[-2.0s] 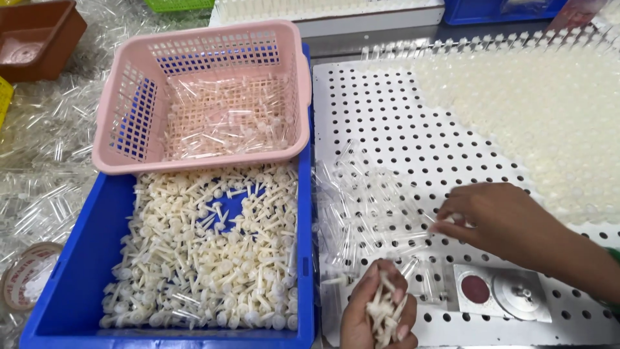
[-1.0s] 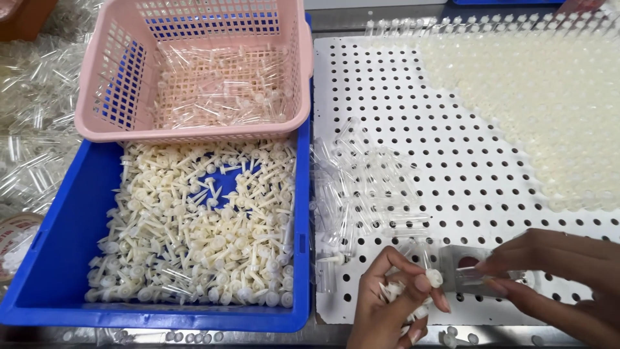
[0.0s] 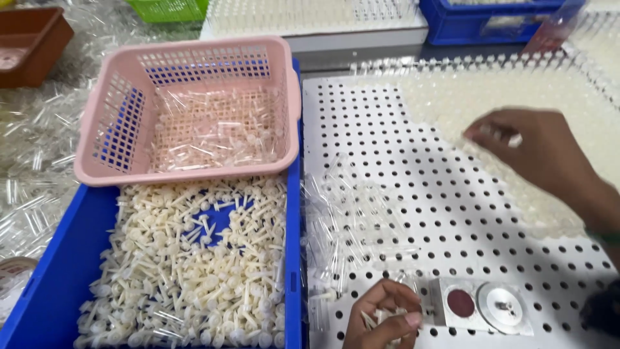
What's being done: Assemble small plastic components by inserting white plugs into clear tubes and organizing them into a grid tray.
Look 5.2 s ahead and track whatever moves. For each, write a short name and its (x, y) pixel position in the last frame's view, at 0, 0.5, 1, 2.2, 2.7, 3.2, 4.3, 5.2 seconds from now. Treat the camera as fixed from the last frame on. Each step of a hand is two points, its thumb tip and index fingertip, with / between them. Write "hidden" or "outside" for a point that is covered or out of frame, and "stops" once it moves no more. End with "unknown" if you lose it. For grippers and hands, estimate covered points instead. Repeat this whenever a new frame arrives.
handful of white plugs: (386, 320) (381, 327) (371, 331) outside (390, 339) (382, 325) (372, 340) outside
clear plastic tube: hidden (454, 316) (481, 307) (492, 334) (467, 339) (480, 210) hidden hidden
clear plastic tube: hidden hidden hidden hidden hidden hidden (454, 225) (477, 296)
white plastic plug: hidden (430, 320) (412, 332) outside (439, 339) (462, 215) hidden hidden
left hand: (413, 318)/(411, 301) (423, 324)/(420, 311) (407, 320)/(410, 326) outside/(421, 346) (437, 342)/(428, 337) (422, 309)/(418, 308) (362, 286)/(378, 300) (403, 306)/(417, 309)
right hand: (474, 144)/(473, 140) (463, 316)/(464, 305) (501, 298)/(487, 290) (511, 345)/(498, 321) outside/(465, 324) (481, 221)/(481, 213) (454, 238)/(464, 225) (482, 314)/(463, 294)

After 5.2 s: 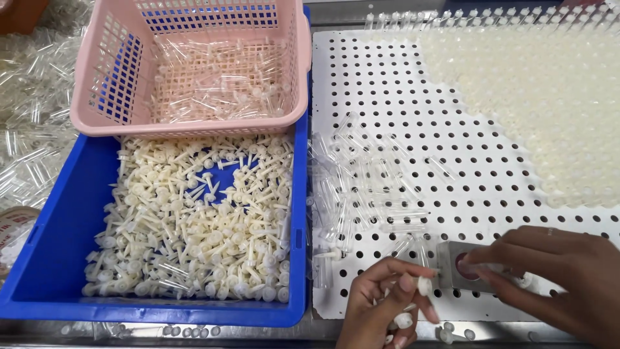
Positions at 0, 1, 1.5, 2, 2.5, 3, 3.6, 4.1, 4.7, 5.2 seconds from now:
handful of white plugs: (400, 320) (382, 297) (380, 305) (381, 301) (395, 309) (390, 304) (393, 307) (384, 303) (354, 309) (389, 310)
clear plastic tube: (489, 269) (537, 92) hidden hidden hidden hidden hidden hidden hidden hidden
clear plastic tube: hidden hidden hidden (513, 162) (489, 258) (474, 285) (467, 294) (507, 270) (507, 262) (494, 259)
white plastic plug: (423, 286) (515, 102) hidden hidden hidden hidden hidden hidden hidden hidden
white plastic plug: hidden hidden hidden (392, 273) (430, 282) (442, 291) (443, 300) (437, 323) hidden hidden
left hand: (412, 275)/(426, 279) (403, 282)/(403, 272) (371, 257)/(383, 291) (382, 260)/(394, 269) (420, 277)/(435, 274) (436, 290)/(434, 290) (436, 296)/(436, 298) (438, 314)/(432, 308) (357, 271)/(365, 253) (377, 265)/(401, 266)
right hand: (492, 287)/(474, 267) (514, 110)/(525, 106) (486, 124)/(502, 100) (503, 175)/(507, 166) (491, 273)/(484, 253) (495, 295)/(480, 277) (491, 295)/(481, 278) (531, 268)/(516, 258) (531, 267)/(517, 253) (510, 272)/(500, 252)

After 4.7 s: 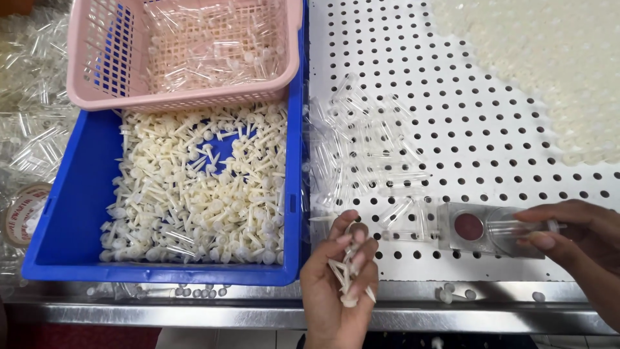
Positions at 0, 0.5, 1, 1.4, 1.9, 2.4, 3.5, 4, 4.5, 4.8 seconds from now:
handful of white plugs: (349, 274) (384, 276) (382, 263) (383, 264) (380, 264) (378, 262) (369, 254) (390, 266) (395, 260) (394, 262)
clear plastic tube: (513, 229) (499, 225) (480, 247) (464, 260) (473, 265) (459, 263) hidden hidden hidden hidden
clear plastic tube: hidden hidden hidden hidden hidden hidden (429, 139) (496, 162) (485, 219) (485, 220)
white plastic plug: hidden hidden (420, 260) (433, 264) (429, 272) (432, 260) hidden hidden hidden hidden
left hand: (351, 238)/(361, 220) (374, 233)/(399, 233) (409, 252)/(412, 252) (425, 261)/(422, 260) (419, 265)/(420, 264) (427, 257)/(424, 257) (403, 245)/(380, 226) (379, 232)/(400, 219) (387, 236)/(410, 207) (369, 222)/(394, 232)
right hand: (538, 233)/(526, 219) (514, 238)/(505, 218) (498, 260)/(487, 239) (487, 267)/(475, 247) (502, 271)/(490, 249) (473, 277)/(468, 249) (423, 146)/(432, 129) (484, 175)/(489, 160) (485, 238)/(480, 215) (482, 237)/(483, 215)

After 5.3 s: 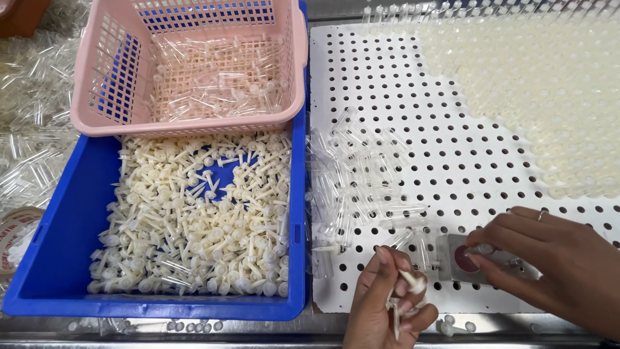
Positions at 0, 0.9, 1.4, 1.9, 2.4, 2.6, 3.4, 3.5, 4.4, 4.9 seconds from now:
handful of white plugs: (402, 296) (394, 289) (395, 303) (375, 307) (406, 298) (411, 310) (418, 325) (416, 325) (381, 294) (380, 285)
clear plastic tube: (477, 252) (443, 268) (514, 110) hidden hidden hidden hidden hidden hidden hidden
clear plastic tube: hidden hidden hidden (425, 205) (493, 249) (487, 258) (474, 283) (478, 286) (495, 109) hidden
white plastic plug: (415, 283) (419, 267) (500, 119) hidden hidden hidden hidden hidden hidden hidden
white plastic plug: hidden hidden hidden hidden (399, 272) (427, 275) (451, 291) (450, 293) (483, 118) hidden
left hand: (380, 252)/(402, 270) (406, 256)/(398, 267) (393, 304)/(378, 257) (357, 279)/(385, 283) (375, 254)/(405, 267) (403, 259)/(426, 269) (440, 287)/(431, 290) (442, 288)/(431, 293) (375, 280)/(370, 251) (355, 252)/(371, 267)
right hand: (477, 271)/(476, 252) (457, 279)/(453, 256) (502, 113)/(514, 110) (430, 218)/(429, 204) (505, 262)/(492, 236) (489, 277)/(478, 252) (508, 292)/(489, 268) (502, 298)/(487, 277) (487, 120)/(501, 109) (534, 205)/(549, 184)

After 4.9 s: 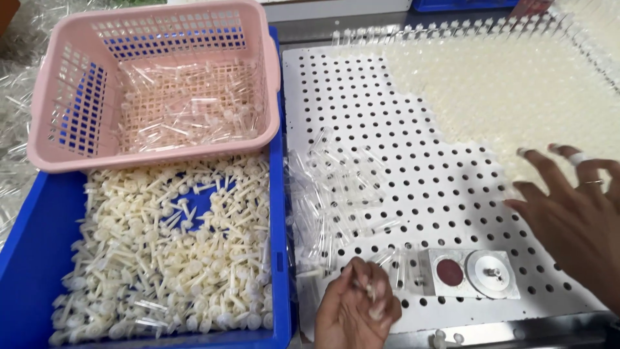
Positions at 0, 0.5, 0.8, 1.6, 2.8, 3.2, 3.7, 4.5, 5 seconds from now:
handful of white plugs: (373, 299) (371, 310) (368, 319) (370, 317) (358, 319) (363, 322) hidden hidden (268, 340)
clear plastic tube: hidden hidden (463, 260) (440, 304) hidden hidden hidden hidden hidden
clear plastic tube: hidden hidden hidden hidden (397, 174) (458, 196) (454, 255) (425, 309) (488, 98)
white plastic plug: hidden hidden (398, 317) (416, 304) hidden hidden hidden hidden hidden
white plastic plug: hidden hidden hidden hidden hidden hidden (384, 306) (400, 311) (467, 107)
left hand: (346, 266)/(363, 281) (339, 286)/(374, 297) (394, 322)/(391, 296) (416, 310)/(408, 297) (330, 284)/(349, 309) (337, 297)/(354, 301) (385, 320)/(387, 294) (398, 316)/(392, 311) (334, 310)/(342, 282)

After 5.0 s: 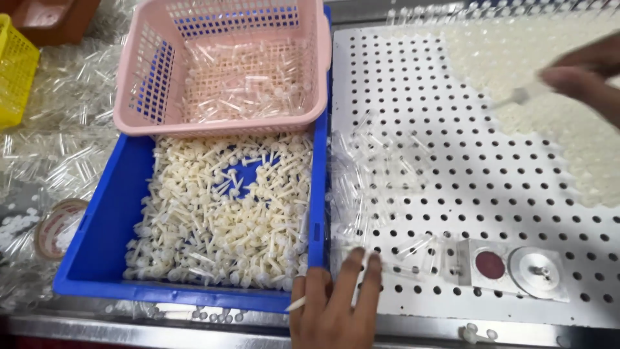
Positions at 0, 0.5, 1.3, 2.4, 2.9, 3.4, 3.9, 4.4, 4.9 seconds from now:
clear plastic tube: (541, 87) (472, 76) hidden hidden hidden hidden hidden hidden hidden
clear plastic tube: hidden hidden (499, 213) (445, 287) (453, 290) (444, 280) (498, 89) hidden hidden
clear plastic tube: hidden hidden hidden hidden hidden hidden hidden (422, 193) (493, 197)
white plastic plug: (516, 97) (458, 85) hidden hidden hidden hidden hidden hidden hidden
white plastic plug: hidden hidden (403, 298) (427, 297) (421, 292) (417, 282) (485, 96) hidden hidden
left hand: (360, 286)/(369, 260) (352, 273)/(355, 258) (402, 294)/(406, 293) (418, 297)/(416, 292) (413, 293)/(412, 288) (413, 286)/(408, 279) (407, 299)/(397, 262) (374, 302)/(386, 277) (350, 341)/(391, 342)
right hand: (562, 146)/(559, 137) (457, 81)/(473, 80) (485, 233)/(478, 215) (477, 302)/(461, 283) (468, 299)/(458, 282) (447, 292)/(442, 272) (488, 97)/(497, 95) (437, 198)/(445, 177) (482, 223)/(481, 207)

